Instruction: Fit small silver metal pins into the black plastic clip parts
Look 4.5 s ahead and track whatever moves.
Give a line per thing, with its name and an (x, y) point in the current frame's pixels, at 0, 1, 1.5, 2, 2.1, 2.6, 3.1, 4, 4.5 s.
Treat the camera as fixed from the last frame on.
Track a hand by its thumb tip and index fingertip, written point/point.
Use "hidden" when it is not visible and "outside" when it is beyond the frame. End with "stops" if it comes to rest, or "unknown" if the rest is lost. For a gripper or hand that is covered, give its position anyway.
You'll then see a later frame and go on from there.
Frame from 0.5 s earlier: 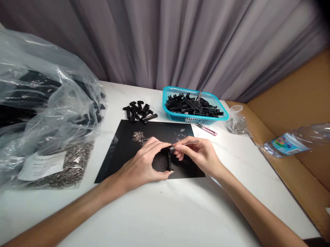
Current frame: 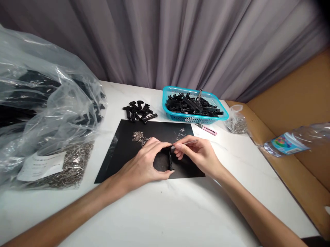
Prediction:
black plastic clip part: (170, 158) (168, 154) (167, 152) (168, 152) (168, 153) (164, 150) (161, 142) (158, 138) (160, 139)
thin silver metal pin tool: (175, 147) hidden hidden hidden hidden hidden (171, 145) (168, 146) (181, 146)
left hand: (170, 168)/(173, 148) (167, 163)/(167, 146) (168, 161)/(167, 145) (169, 161)/(169, 145) (170, 162)/(168, 146) (166, 162)/(163, 140) (167, 154)/(160, 129) (167, 149)/(154, 126) (169, 152)/(157, 129)
right hand: (177, 146)/(175, 149) (173, 150)/(167, 145) (176, 154)/(165, 143) (177, 156)/(165, 142) (178, 155)/(167, 142) (182, 148)/(174, 143) (177, 148)/(170, 147) (174, 149)/(168, 147) (172, 148)/(172, 152)

